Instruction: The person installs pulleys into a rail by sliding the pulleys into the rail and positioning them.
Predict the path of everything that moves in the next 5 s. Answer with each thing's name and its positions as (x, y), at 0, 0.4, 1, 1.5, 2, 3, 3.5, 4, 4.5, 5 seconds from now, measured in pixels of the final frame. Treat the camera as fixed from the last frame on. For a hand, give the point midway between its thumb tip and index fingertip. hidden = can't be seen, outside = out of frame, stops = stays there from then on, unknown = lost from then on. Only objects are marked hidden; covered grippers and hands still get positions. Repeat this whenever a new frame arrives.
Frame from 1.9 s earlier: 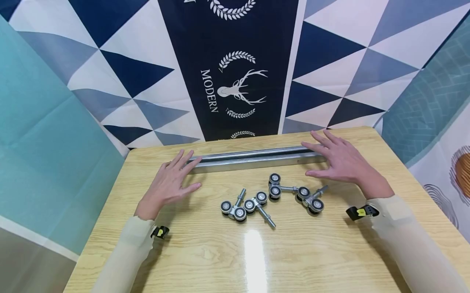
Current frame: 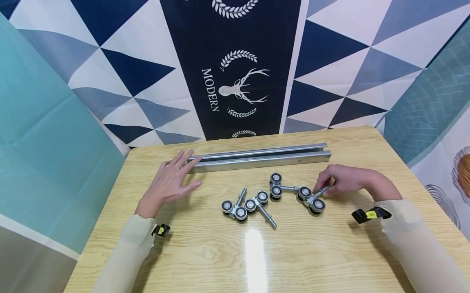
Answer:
metal four-wheel pulley with bolt: (312, 199) (312, 200) (313, 197) (316, 191) (318, 185) (321, 174) stops
right hand: (327, 195) (327, 194) (327, 190) (329, 181) (331, 173) (330, 168) (326, 168) (326, 157) (326, 164) (326, 164)

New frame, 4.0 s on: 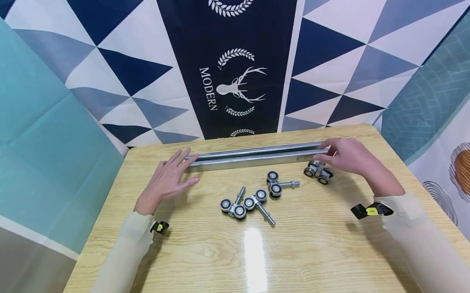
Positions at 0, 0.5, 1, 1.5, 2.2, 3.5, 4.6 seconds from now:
metal four-wheel pulley with bolt: (319, 171) (318, 171) (318, 170) (317, 170) (317, 170) (317, 170) (325, 158)
left hand: (206, 167) (205, 167) (199, 160) (195, 155) (194, 159) (199, 161) (199, 161)
right hand: (323, 155) (324, 162) (323, 162) (324, 163) (323, 163) (324, 161) (335, 148)

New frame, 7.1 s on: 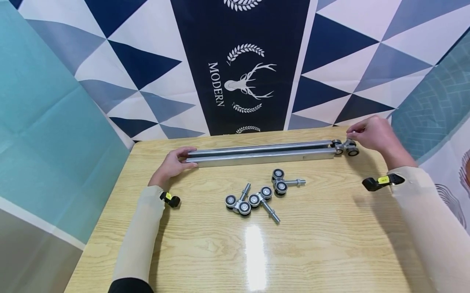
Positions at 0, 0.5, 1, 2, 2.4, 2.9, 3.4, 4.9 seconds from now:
metal four-wheel pulley with bolt: (346, 146) (345, 147) (342, 147) (334, 146) (330, 146) (326, 146) (322, 146) (313, 146)
right hand: (355, 134) (353, 137) (350, 137) (340, 138) (337, 138) (333, 139) (328, 138) (321, 138)

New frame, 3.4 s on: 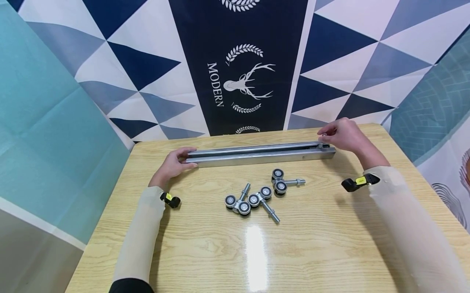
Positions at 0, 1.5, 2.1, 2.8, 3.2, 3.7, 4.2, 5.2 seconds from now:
metal four-wheel pulley with bolt: (321, 146) (312, 146) (302, 147) (281, 148) (271, 149) (260, 150) (251, 151) (229, 152)
right hand: (327, 137) (320, 137) (310, 139) (289, 141) (277, 142) (266, 143) (255, 144) (232, 145)

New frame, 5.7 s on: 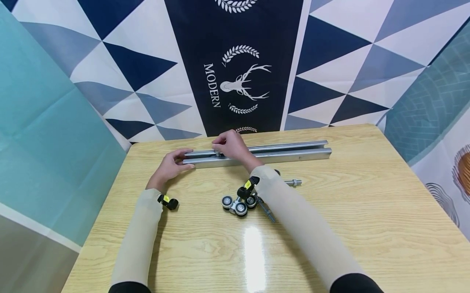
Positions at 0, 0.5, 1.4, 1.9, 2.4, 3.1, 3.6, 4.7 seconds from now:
metal four-wheel pulley with bolt: (218, 153) (212, 153) (205, 153) (200, 152) (196, 153) stops
right hand: (220, 145) (214, 145) (213, 148) (208, 148) (204, 147) (203, 148) (201, 146) (212, 142)

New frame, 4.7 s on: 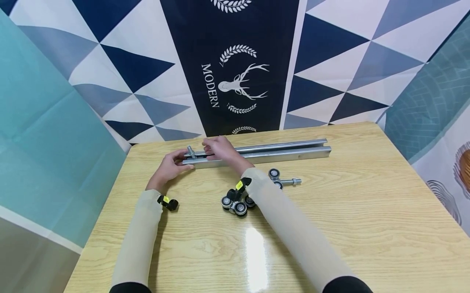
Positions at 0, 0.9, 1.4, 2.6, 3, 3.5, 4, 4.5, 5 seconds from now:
right hand: (211, 142) (244, 128) (261, 125) (286, 117) (287, 120) (293, 134) (297, 153) (299, 168) (300, 178)

